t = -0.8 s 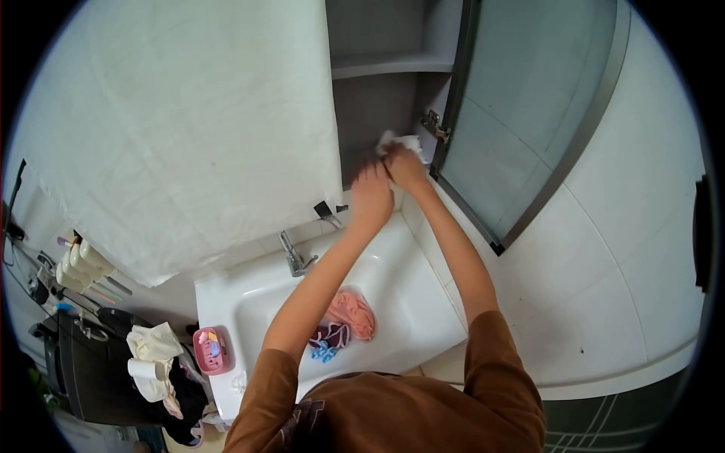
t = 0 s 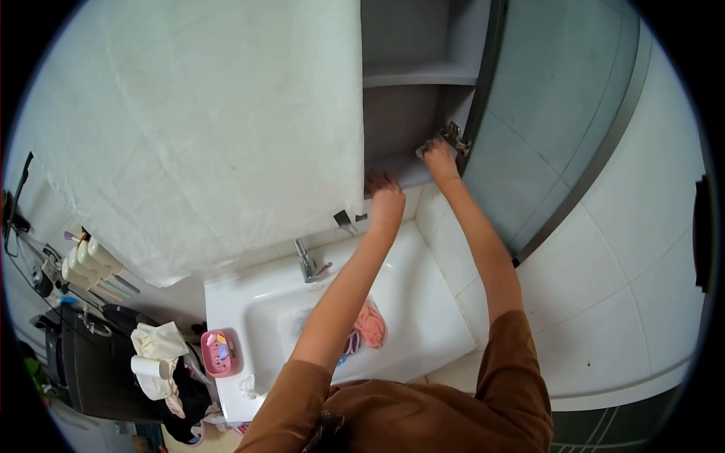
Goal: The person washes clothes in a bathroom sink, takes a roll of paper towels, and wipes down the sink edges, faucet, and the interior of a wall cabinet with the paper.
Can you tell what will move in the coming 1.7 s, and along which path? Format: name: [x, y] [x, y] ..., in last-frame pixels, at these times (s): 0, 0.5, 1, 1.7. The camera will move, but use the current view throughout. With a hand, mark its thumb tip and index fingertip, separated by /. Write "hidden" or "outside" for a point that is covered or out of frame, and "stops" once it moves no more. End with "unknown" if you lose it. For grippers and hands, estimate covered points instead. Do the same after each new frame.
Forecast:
crumpled white paper towel: [427, 149] [425, 119] [431, 107] [378, 95]
right hand: [426, 156]/[426, 153] [426, 134]/[427, 131] [429, 111]/[430, 102] [378, 107]/[386, 90]

